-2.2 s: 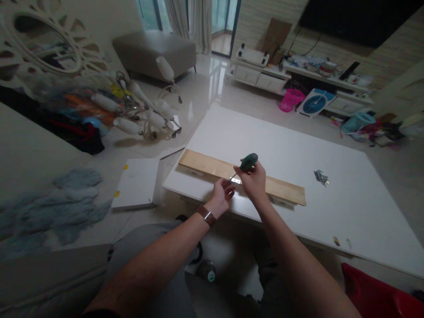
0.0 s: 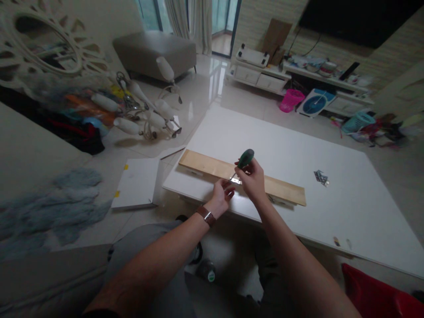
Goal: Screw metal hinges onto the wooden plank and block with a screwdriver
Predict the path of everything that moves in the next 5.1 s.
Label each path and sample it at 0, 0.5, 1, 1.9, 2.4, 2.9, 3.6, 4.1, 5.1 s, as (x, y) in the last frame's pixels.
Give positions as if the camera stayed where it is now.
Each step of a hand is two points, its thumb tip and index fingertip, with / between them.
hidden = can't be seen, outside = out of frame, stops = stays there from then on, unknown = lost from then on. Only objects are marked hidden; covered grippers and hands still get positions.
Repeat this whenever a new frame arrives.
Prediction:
green-handled screwdriver: (242, 163) (244, 167) (242, 164) (242, 164) (245, 167) (242, 163) (244, 165) (274, 163) (317, 178)
left hand: (228, 181)/(227, 181) (227, 181)/(227, 181) (228, 181)/(227, 181) (227, 182)/(227, 181) (227, 181)/(227, 181) (228, 181)/(227, 181) (227, 181)/(227, 181) (229, 182)/(228, 181) (242, 196)/(240, 194)
right hand: (235, 168)/(238, 163) (234, 167)/(240, 165) (236, 168)/(238, 163) (236, 168)/(240, 165) (235, 167)/(241, 166) (236, 168)/(238, 163) (235, 167)/(241, 167) (260, 159)/(268, 159) (302, 172)/(307, 173)

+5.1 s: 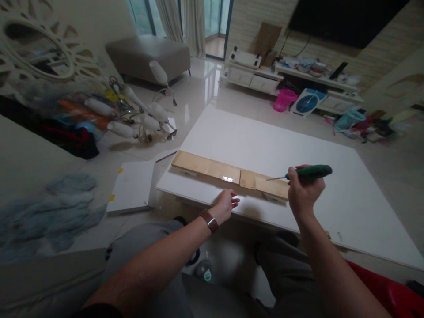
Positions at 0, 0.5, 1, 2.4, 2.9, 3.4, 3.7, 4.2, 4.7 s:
green-handled screwdriver: (303, 173) (292, 189) (282, 193) (285, 187) (284, 186) (282, 185) (280, 186) (282, 185) (290, 184)
left hand: (235, 194)/(233, 192) (247, 198)/(248, 197) (248, 197)/(249, 197) unknown
right hand: (288, 167)/(294, 169) (284, 190)/(285, 190) (278, 196)/(279, 196) (277, 187)/(278, 189) (274, 187)/(276, 187) (274, 187)/(275, 187) (269, 188)/(272, 189) (272, 183)/(275, 188) (281, 182)/(282, 186)

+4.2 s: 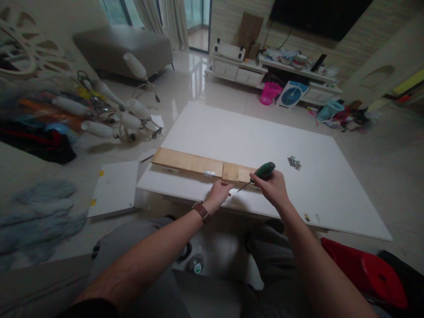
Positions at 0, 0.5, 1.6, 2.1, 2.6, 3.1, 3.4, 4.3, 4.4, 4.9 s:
green-handled screwdriver: (260, 175) (267, 173) (261, 164) (255, 161) (258, 161) (251, 161) (243, 162) (235, 163) stops
small wooden block: (231, 171) (232, 174) hidden (211, 188) (211, 190) (209, 186) stops
right hand: (250, 174)/(254, 178) (259, 171)/(261, 176) (253, 157)/(256, 162) (248, 155)/(251, 159) (249, 154)/(253, 159) (242, 156)/(246, 160) (234, 157)/(237, 162) (226, 160)/(230, 164) stops

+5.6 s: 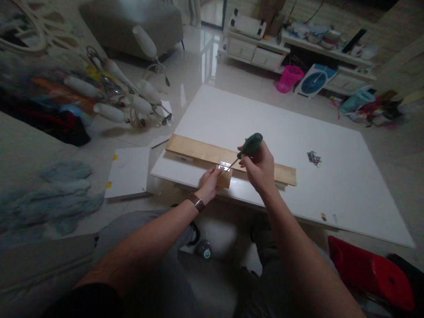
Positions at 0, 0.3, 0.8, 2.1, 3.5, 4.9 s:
right hand: (241, 156)/(242, 144) (236, 155)/(244, 152) (238, 156)/(244, 147) (236, 156)/(247, 154) (235, 157)/(241, 152) (235, 158)/(240, 148)

